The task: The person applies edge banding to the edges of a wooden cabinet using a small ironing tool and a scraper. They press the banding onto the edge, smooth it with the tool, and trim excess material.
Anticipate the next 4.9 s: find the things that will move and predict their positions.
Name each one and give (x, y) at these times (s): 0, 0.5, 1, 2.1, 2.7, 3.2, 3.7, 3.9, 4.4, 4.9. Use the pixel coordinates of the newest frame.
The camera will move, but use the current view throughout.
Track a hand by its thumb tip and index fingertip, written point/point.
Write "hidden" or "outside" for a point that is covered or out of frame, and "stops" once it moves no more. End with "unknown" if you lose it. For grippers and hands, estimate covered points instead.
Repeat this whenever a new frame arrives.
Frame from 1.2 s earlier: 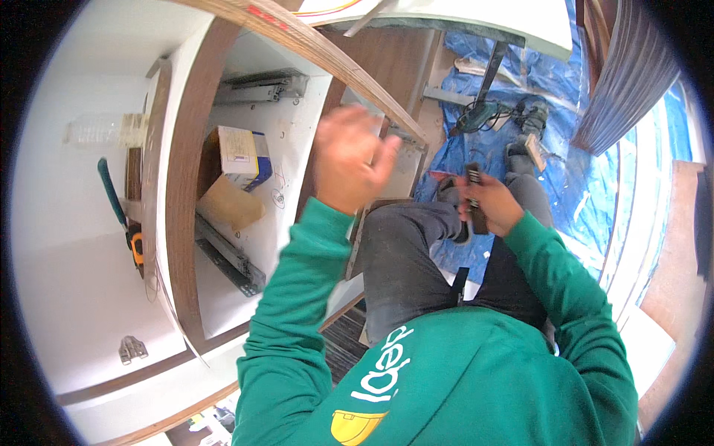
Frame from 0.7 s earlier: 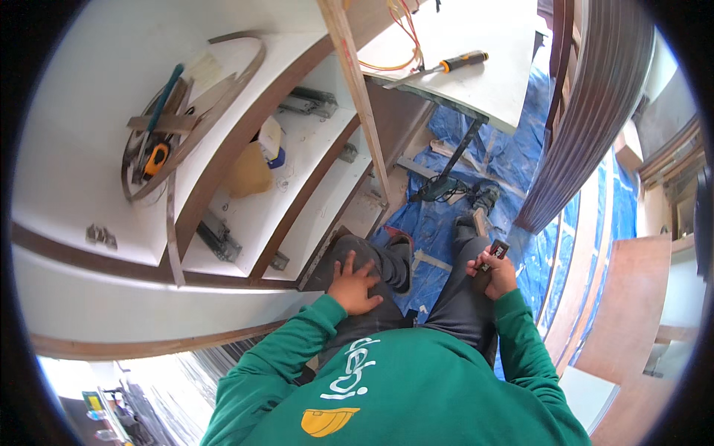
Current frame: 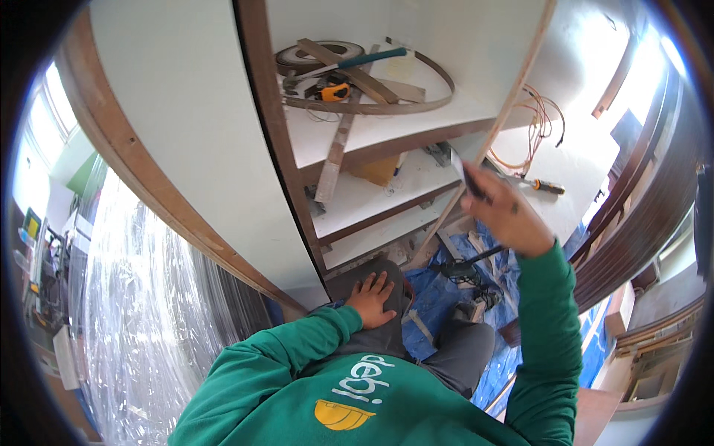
small flat dark sanding block: (466, 176) (387, 81) (415, 90) (403, 89) stops
chisel with black and orange handle: (529, 183) hidden hidden (531, 184) (543, 189) (467, 294) (453, 316) (450, 317) (462, 336) (456, 343)
left hand: (392, 314)/(390, 284) (392, 311)/(390, 281) (399, 311)/(400, 279) (390, 312)/(384, 275) (387, 315)/(387, 291) (463, 255)/(466, 262) (457, 263)/(454, 272) (454, 261)/(449, 272) (413, 310)/(422, 298) (387, 256)/(387, 253)
right hand: (463, 204)/(465, 166) (394, 97)/(398, 74) (421, 80)/(422, 79) (556, 191)/(547, 176) (551, 203)/(551, 193) (468, 320)/(482, 313) (453, 342)/(466, 337) (450, 346)/(463, 336) (463, 344)/(458, 342) (452, 349)/(455, 345)

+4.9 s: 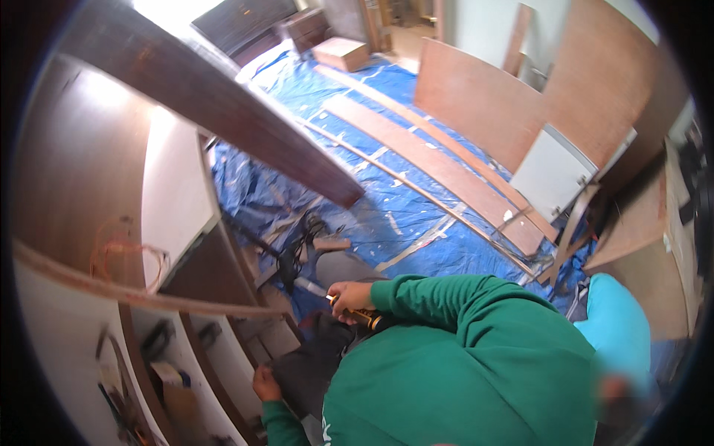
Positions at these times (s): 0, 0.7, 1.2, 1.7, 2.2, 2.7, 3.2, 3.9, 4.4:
chisel with black and orange handle: (334, 300) (335, 290) (334, 291) (333, 292) (306, 307) (283, 328) (253, 352) (235, 355) (228, 357)
left hand: (266, 366)/(265, 364) (215, 326)/(209, 324) (204, 320)/(197, 316) (203, 318)/(195, 314) (259, 349)/(274, 359) (291, 354)/(306, 359) (287, 364)/(263, 360) (255, 361)/(248, 361) (246, 363)/(240, 364)
right hand: (333, 314)/(332, 307) (336, 296)/(339, 296) (334, 296)/(338, 297) (332, 297)/(337, 298) (301, 310)/(306, 314) (273, 322)/(282, 341) (237, 347)/(243, 357) (214, 336)/(212, 335) (209, 338)/(205, 334)

